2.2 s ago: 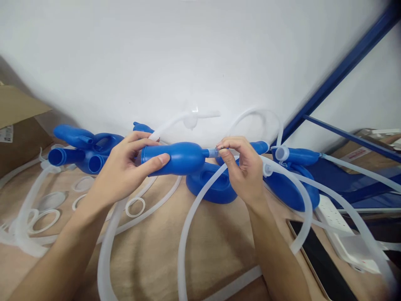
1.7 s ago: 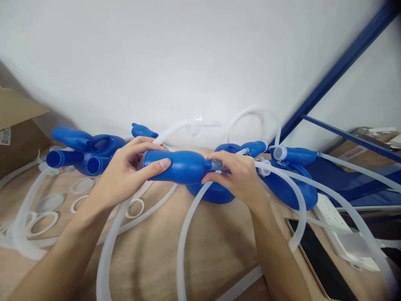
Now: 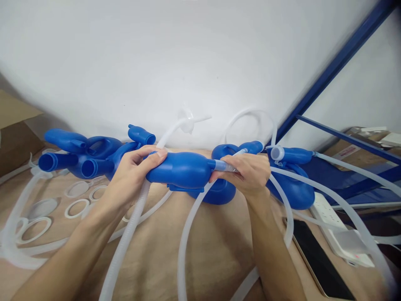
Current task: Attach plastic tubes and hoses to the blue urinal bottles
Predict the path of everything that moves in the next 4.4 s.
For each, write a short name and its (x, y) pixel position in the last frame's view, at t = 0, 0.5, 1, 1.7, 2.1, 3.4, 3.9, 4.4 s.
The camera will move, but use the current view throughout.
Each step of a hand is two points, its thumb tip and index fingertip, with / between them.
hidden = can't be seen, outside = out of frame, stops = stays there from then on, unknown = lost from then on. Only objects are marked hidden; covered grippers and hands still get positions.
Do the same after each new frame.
blue funnel cup: (180, 170) (178, 171) (175, 166) (192, 162) (199, 170) (205, 163) stops
translucent corrugated hose: (123, 245) (115, 243) (113, 243) (144, 246) (151, 250) hidden (130, 252) (258, 206)
left hand: (169, 151)/(169, 158) (169, 147)/(166, 164) (164, 144)/(167, 159) (192, 161)/(179, 165) (198, 167)/(186, 170) unknown
right hand: (204, 172)/(217, 165) (206, 172)/(206, 159) (223, 156)/(250, 167) (216, 172)/(211, 167) (217, 176)/(209, 171) unknown

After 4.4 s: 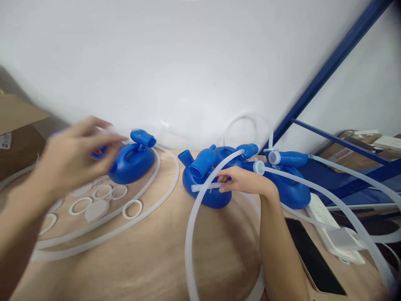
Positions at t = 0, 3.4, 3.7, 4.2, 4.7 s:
blue funnel cup: (204, 164) (204, 164) (204, 164) (202, 154) (192, 139)
blue urinal bottle: (207, 188) (207, 188) (207, 188) (205, 174) (195, 161)
translucent corrugated hose: (254, 205) (120, 235) stops
white plastic ring: (132, 209) (82, 203) stops
left hand: (122, 142)/(125, 139) (88, 196)/(99, 182) (166, 219)/(179, 206) (216, 194)/(218, 177) (207, 174)/(200, 157)
right hand: (218, 190)/(210, 183) (238, 154)/(245, 143) (239, 155)/(247, 143) (241, 157)/(241, 144) (244, 156)/(242, 143)

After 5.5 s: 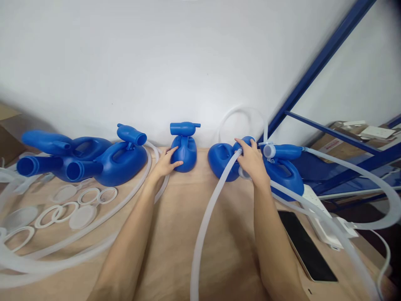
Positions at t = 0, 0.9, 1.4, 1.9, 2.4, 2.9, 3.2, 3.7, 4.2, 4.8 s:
blue urinal bottle: (184, 154) (184, 163) stops
blue funnel cup: (244, 146) (196, 150) (204, 153) (203, 152) (206, 151) (219, 144) (217, 142) (210, 153) (212, 174) (213, 158)
translucent corrugated hose: (203, 230) (280, 228) (241, 237) (243, 239) (248, 243) (266, 241) (266, 242) (261, 241) (268, 241) (260, 239)
translucent round lid: hidden (168, 135) (188, 133) (181, 138) (176, 141) (179, 153) (181, 153) (162, 152) (161, 177) (173, 177)
white plastic ring: hidden (170, 134) (190, 135) (187, 138) (185, 140) (201, 130) (201, 127) (190, 142) (185, 171) (188, 150)
left hand: (183, 161)/(178, 147) (170, 116)/(186, 125) (190, 132)/(200, 121) (185, 126)/(181, 155) (175, 126)/(186, 144) (196, 151)/(196, 144) (204, 151)/(200, 156) (184, 150)/(185, 148) (191, 193)/(179, 201) (202, 166)/(181, 165)
right hand: (239, 151)/(236, 139) (218, 167)/(209, 153) (199, 166)/(206, 133) (208, 160)/(206, 136) (208, 162)/(210, 138) (212, 163)/(219, 135) (209, 162)/(216, 135) (206, 170)/(210, 140) (212, 193)/(201, 157) (209, 174)/(207, 141)

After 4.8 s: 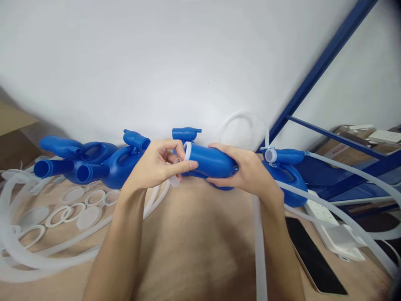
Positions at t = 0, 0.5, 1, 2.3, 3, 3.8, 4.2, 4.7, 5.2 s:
blue funnel cup: (212, 161) (229, 156) (206, 159) (162, 159) (165, 157) (156, 160) (154, 160) (155, 170) hidden
translucent corrugated hose: (259, 242) (272, 242) (256, 245) (212, 240) (209, 237) (189, 240) (180, 240) (154, 257) (204, 240)
white plastic ring: (187, 154) (138, 174) (91, 194) stops
right hand: (208, 177)/(206, 146) (227, 173)/(229, 141) (199, 180)/(206, 141) (185, 171)/(199, 186) (183, 171)/(199, 187) (172, 174)/(181, 193) (167, 181)/(180, 191) (153, 210)/(171, 217) (176, 170)/(170, 176)

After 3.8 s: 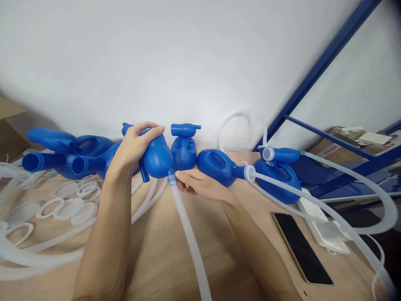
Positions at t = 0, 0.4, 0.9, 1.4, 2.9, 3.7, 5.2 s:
blue funnel cup: (156, 155) (153, 155) (155, 166) hidden (149, 154) (147, 153) (144, 152)
translucent corrugated hose: (190, 236) (181, 236) (155, 253) (205, 236) (224, 240) (219, 242) (219, 247)
left hand: (167, 127)/(165, 132) (166, 126)/(161, 131) (176, 133)/(167, 139) unknown
right hand: (173, 170)/(181, 189) (168, 176)/(180, 187) (154, 206)/(171, 213) (177, 165)/(170, 172) (164, 190)/(169, 186) (165, 190)/(156, 182) (159, 191)/(156, 184)

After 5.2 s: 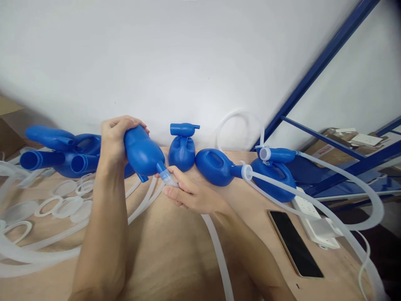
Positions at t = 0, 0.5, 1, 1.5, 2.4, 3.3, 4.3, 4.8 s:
blue funnel cup: (144, 151) (158, 152) (117, 144) (167, 144) (228, 146) (220, 148) stops
translucent corrugated hose: (216, 241) (207, 237) (229, 239) (244, 240) (253, 234) (246, 239) (269, 251) (307, 252)
blue urinal bottle: (214, 166) (214, 166) (214, 166) (214, 166) (214, 166) (221, 172) stops
left hand: (138, 123)/(143, 128) (156, 124)/(165, 125) (98, 114)/(88, 122) (172, 127)/(167, 122) (221, 150)/(214, 136) (221, 162)/(216, 152) stops
right hand: (159, 189)/(156, 182) (179, 168)/(175, 177) unknown

